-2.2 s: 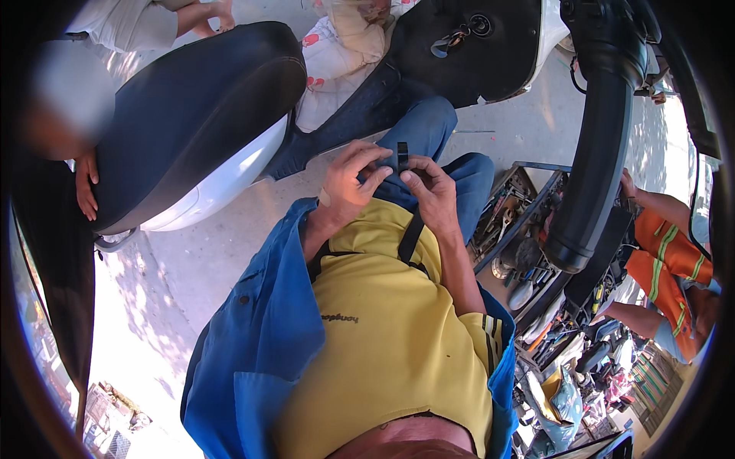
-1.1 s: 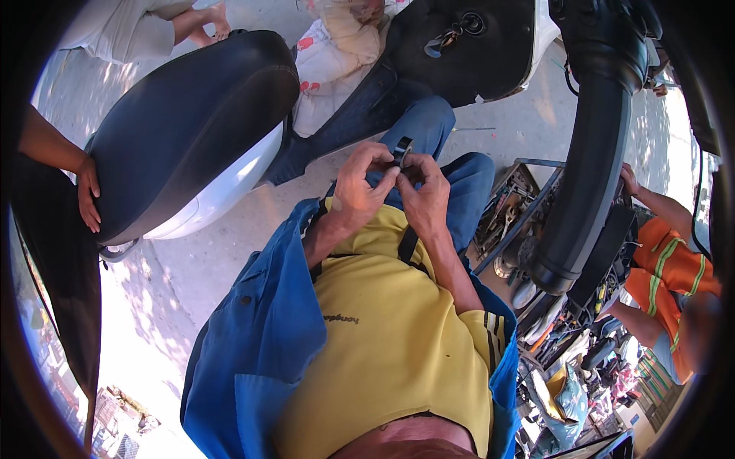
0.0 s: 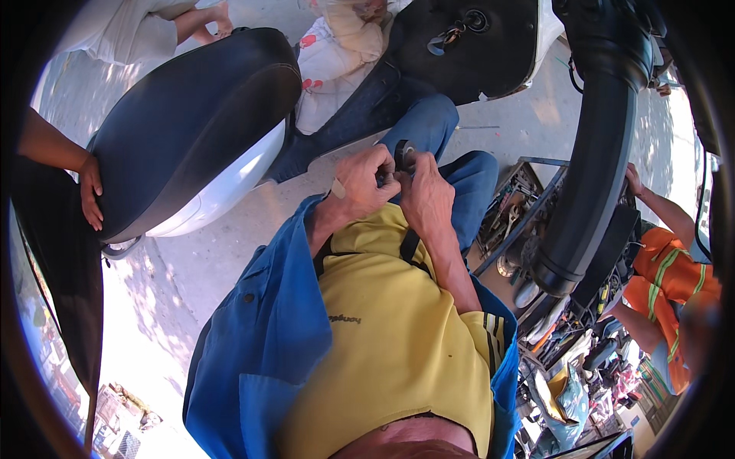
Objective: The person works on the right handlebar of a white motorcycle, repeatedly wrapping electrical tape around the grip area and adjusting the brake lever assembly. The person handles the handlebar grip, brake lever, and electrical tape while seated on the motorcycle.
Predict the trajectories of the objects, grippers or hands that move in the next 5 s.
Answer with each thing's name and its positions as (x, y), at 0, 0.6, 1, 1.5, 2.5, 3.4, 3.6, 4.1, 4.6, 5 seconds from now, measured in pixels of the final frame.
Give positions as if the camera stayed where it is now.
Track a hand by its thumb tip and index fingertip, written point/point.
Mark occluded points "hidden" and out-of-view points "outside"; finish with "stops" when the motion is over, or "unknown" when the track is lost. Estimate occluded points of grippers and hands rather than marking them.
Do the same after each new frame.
black electrical tape roll: (404, 155) (404, 161) (410, 160) (395, 185) (427, 200) stops
left hand: (389, 176)/(385, 169) (383, 177)/(384, 169) (392, 175)/(394, 160) (388, 178)/(390, 175) (505, 26)/outside (530, 35)/(519, 21) (539, 39)/(525, 24) outside/(497, 8) (479, 32)/(476, 9) (500, 28)/(503, 16)
right hand: (402, 176)/(413, 162) (402, 173)/(411, 165) (405, 172)/(414, 163) (394, 172)/(395, 173) (552, 93)/(531, 79) (553, 46)/(532, 42) (557, 49)/(542, 41) (548, 53)/(539, 40) (543, 52)/(538, 39) (544, 52)/(533, 43)

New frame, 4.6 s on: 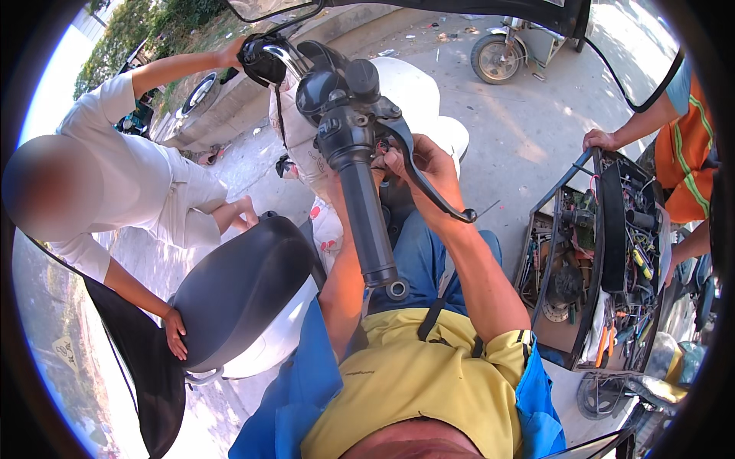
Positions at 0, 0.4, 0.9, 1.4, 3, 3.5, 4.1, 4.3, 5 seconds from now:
left hand: (375, 162)/(365, 149) (367, 158)/(368, 148) (374, 156)/(371, 145) (368, 143)/(370, 138) (385, 156)/(382, 141) (384, 152)/(383, 144) (373, 158)/(372, 150) (377, 158)/(374, 152) (381, 157)/(379, 150)

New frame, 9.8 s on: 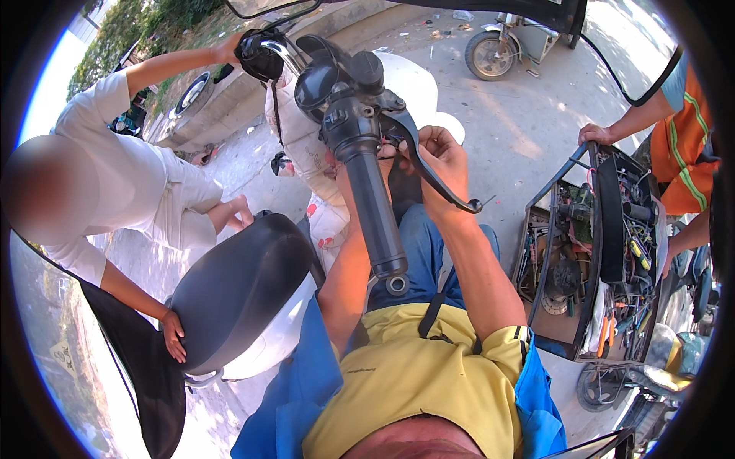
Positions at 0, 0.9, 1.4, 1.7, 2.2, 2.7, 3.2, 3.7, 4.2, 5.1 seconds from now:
left hand: (390, 149)/(382, 136) (387, 145)/(392, 139) (392, 154)/(388, 146) (392, 150)/(386, 138) (390, 148)/(380, 137) (396, 146)/(392, 140) (394, 153)/(395, 144) (390, 147)/(392, 139) (397, 142)/(396, 136) (397, 150)/(389, 136)

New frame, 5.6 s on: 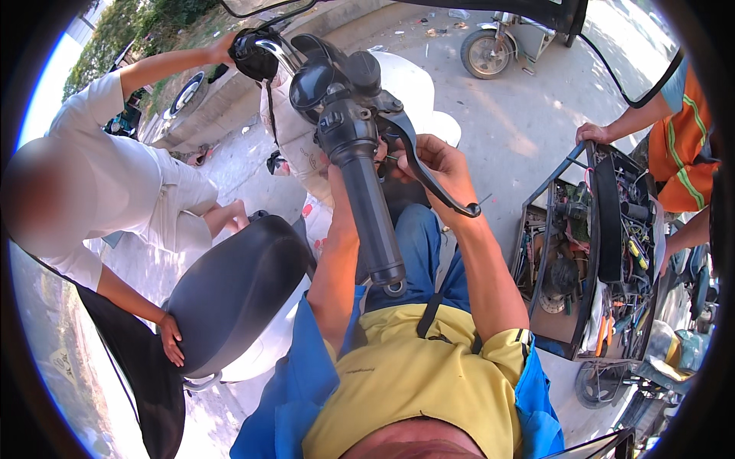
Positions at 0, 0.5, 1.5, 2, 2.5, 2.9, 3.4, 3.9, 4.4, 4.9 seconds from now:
left hand: (362, 142)/(372, 135) (373, 143)/(376, 136) (389, 145)/(390, 144) (383, 152)/(387, 145) (386, 151)/(389, 146) (389, 150)/(389, 143) (392, 149)/(391, 145) (391, 156)/(390, 147) (384, 146)/(385, 144) (391, 150)/(391, 144)
right hand: (401, 153)/(397, 144) (402, 149)/(401, 144) (417, 149)/(419, 141) (415, 141)/(411, 131) (411, 149)/(406, 140) (400, 157)/(405, 151) (403, 146)/(409, 148) (400, 139)/(397, 152) (403, 140)/(397, 157) (416, 136)/(406, 149)

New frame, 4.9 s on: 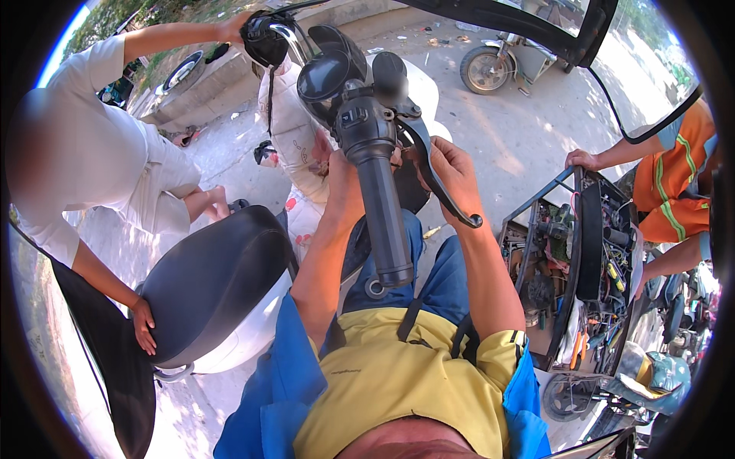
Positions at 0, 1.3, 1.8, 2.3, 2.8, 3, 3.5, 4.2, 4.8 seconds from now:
right hand: (422, 143)/(409, 155) (415, 152)/(420, 146) (410, 144)/(408, 151) (408, 141)/(404, 156) (407, 144)/(398, 152) (409, 151)/(405, 152) (407, 156)/(411, 150) (406, 161)/(412, 147) (401, 150)/(397, 152)

